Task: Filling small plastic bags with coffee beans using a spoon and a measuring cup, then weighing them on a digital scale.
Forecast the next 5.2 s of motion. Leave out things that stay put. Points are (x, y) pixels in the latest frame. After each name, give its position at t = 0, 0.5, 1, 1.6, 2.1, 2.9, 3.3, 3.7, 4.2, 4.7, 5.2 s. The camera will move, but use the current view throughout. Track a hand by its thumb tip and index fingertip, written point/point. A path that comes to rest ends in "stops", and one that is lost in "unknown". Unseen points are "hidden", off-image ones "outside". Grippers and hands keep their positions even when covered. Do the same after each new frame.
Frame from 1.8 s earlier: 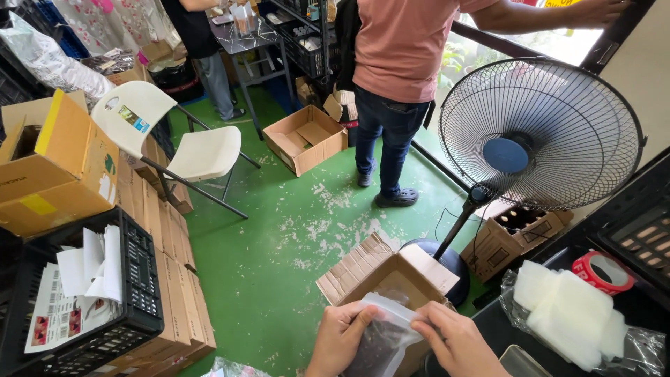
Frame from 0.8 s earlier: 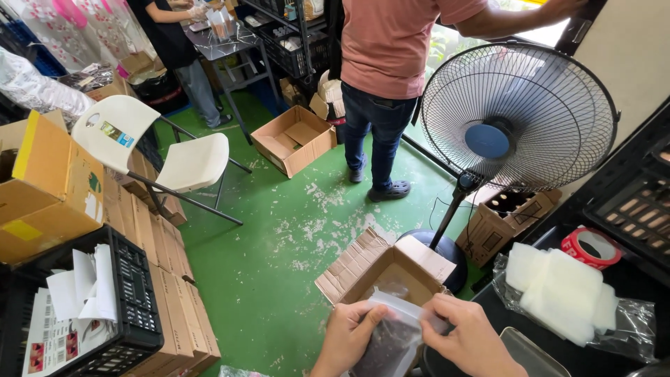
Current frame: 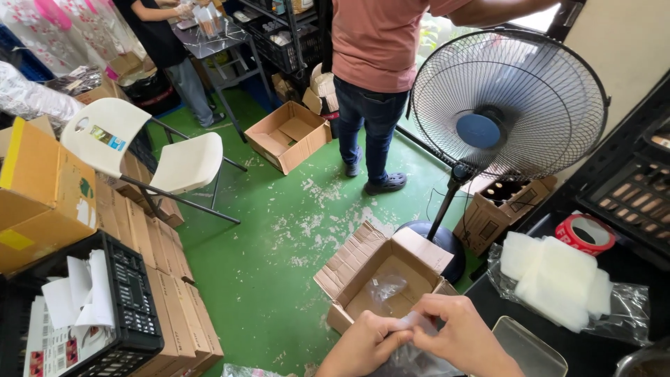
clear plastic bag filled with beans: (410, 351) (441, 357) outside outside outside outside outside hidden hidden hidden hidden
translucent plastic zip pouch: hidden hidden hidden hidden (528, 284) (542, 270) (540, 352) (507, 329) (484, 345) (423, 331) (472, 329)
left hand: (412, 334)/(405, 343) (441, 318)/(446, 330) outside (587, 358)/(566, 376) (520, 313)/(522, 304) (522, 291)/(524, 296) outside (514, 368)/(521, 375) (470, 340)/(472, 334) (489, 350)/(480, 354) (427, 296)/(418, 284)
right hand: (404, 329)/(419, 331) (485, 347)/(485, 348) outside outside outside outside outside (514, 363)/outside (488, 347)/(510, 346) (482, 360)/(481, 376) (506, 366)/(507, 336)

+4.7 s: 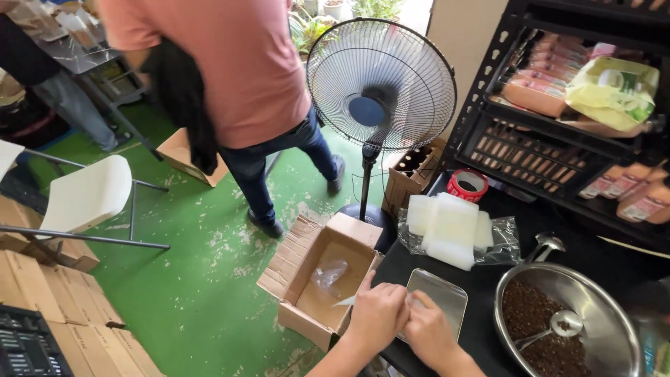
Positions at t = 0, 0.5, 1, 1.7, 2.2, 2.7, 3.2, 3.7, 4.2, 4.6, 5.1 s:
translucent plastic zip pouch: (354, 301) (391, 286) (378, 287) (360, 277) (367, 274) (346, 298) (391, 297) (422, 310) (407, 310) (341, 309) (321, 307)
left hand: (405, 300)/(399, 306) (349, 267)/(340, 259) (338, 274)/(325, 268) (322, 268)/(325, 268) (321, 273)/(314, 265) (385, 309)/(387, 279) (423, 310)/(433, 292) (453, 322)/(463, 302) (420, 326)/(414, 278) (389, 334)/(389, 275) (356, 310)/(361, 283)
right hand: (405, 311)/(406, 325) (416, 308)/(416, 284) (399, 316)/(401, 290) (376, 304)/(381, 286) (395, 299)/(396, 278) (382, 310)/(384, 303) (467, 363)/(471, 348) (482, 364)/(498, 321) (438, 310)/(427, 302) (383, 321)/(389, 330) (356, 307)/(365, 317)

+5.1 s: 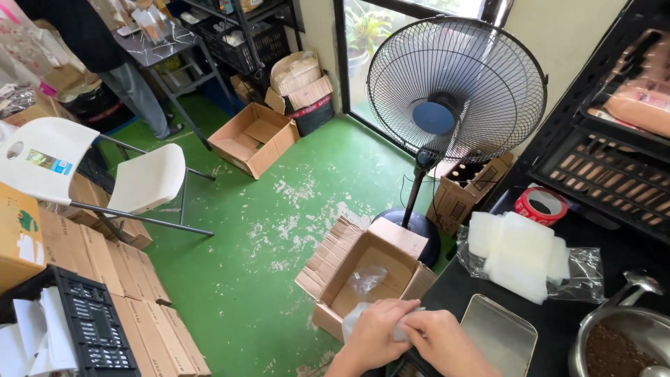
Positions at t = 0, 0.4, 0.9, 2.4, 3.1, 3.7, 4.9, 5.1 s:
translucent plastic zip pouch: (372, 323) (373, 297) (401, 308) (383, 291) (376, 286) (374, 293) (447, 347) (487, 375)
left hand: (413, 334)/(420, 305) (396, 302)/(383, 270) (421, 318)/(402, 279) (402, 297)/(383, 263) (397, 292)/(375, 257) (396, 297)/(376, 263) (474, 348)/(460, 304) (520, 376)/(506, 336)
right hand: (410, 329)/(420, 341) (386, 287)/(379, 271) (442, 302)/(459, 272) (408, 259)/(415, 215) (397, 256)/(404, 212) (383, 259)/(383, 215) (511, 329)/(512, 305) outside/(566, 359)

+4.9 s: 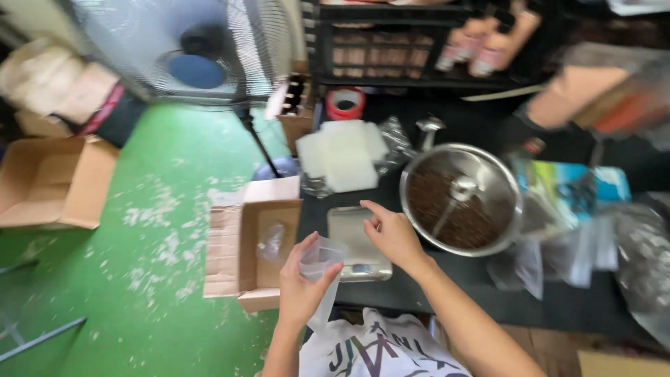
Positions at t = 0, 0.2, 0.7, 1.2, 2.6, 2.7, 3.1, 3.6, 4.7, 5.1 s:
translucent plastic zip pouch: (322, 278) (361, 274) (420, 289) (408, 273) (375, 278) (359, 276) (289, 309) (252, 307) (250, 311) (242, 311)
metal serving spoon: (452, 204) (452, 204) (454, 201) (453, 200) (445, 238) (444, 242) (359, 246) (337, 250) (337, 247) (334, 252)
left hand: (340, 264)/(317, 234) (380, 260)/(363, 233) (427, 242)/(420, 234) (422, 233)/(406, 222) (397, 260)/(365, 236) (385, 270)/(335, 237) (327, 305)/(290, 268) (289, 302)/(261, 278) (283, 279)/(255, 271) (269, 287)/(250, 269)
right hand: (367, 223)/(361, 202) (426, 220)/(414, 213) (434, 235)/(423, 233) (427, 225)/(417, 223) (389, 249)/(373, 250) (368, 270)/(361, 271) (329, 299)/(313, 299) (290, 294)/(282, 296) (277, 284)/(279, 279) (276, 297)/(265, 273)

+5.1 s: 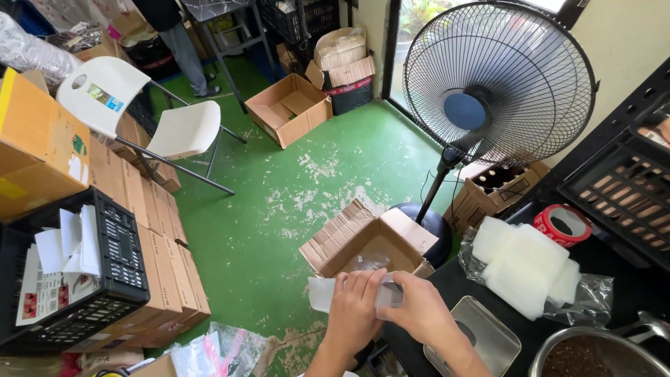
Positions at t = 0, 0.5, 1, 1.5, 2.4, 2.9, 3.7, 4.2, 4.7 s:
translucent plastic zip pouch: (351, 294) (350, 288) (359, 287) (371, 291) outside outside (535, 340) (556, 347) (493, 352)
metal serving spoon: (459, 331) (445, 349) (431, 367) (441, 374) outside outside outside outside outside
left hand: (383, 299)/(385, 274) (379, 288)/(387, 279) (391, 297)/(394, 282) (404, 301)/(409, 290) outside/(505, 368) outside outside/(580, 340) outside/(590, 329) (530, 364)/(519, 318)
right hand: (380, 311)/(385, 287) (373, 310)/(377, 290) (386, 314)/(389, 287) (395, 320)/(403, 300) outside outside outside outside outside

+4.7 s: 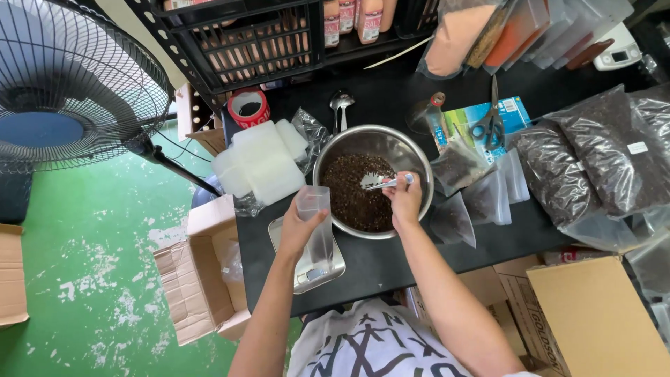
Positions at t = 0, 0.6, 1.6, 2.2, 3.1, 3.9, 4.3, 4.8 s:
translucent plastic zip pouch: (318, 228) (325, 189) (321, 231) (321, 192) (317, 202) (319, 204) (330, 188) (318, 221)
metal serving spoon: (384, 183) (414, 166) (380, 180) (410, 166) (410, 157) (408, 177) (389, 167) (394, 186)
left hand: (332, 210)/(305, 189) (343, 205)/(334, 162) (339, 215)/(311, 191) (344, 206)/(323, 163) (336, 196)/(308, 163) (338, 203)/(315, 167) (351, 204)/(334, 157) (325, 198)/(310, 184)
right hand: (402, 175)/(399, 173) (464, 151)/(462, 147) (399, 172)/(396, 170) (452, 152)/(450, 150) (431, 143)/(428, 142) (454, 167)/(452, 165) (429, 148)/(426, 146) (420, 178)/(417, 176)

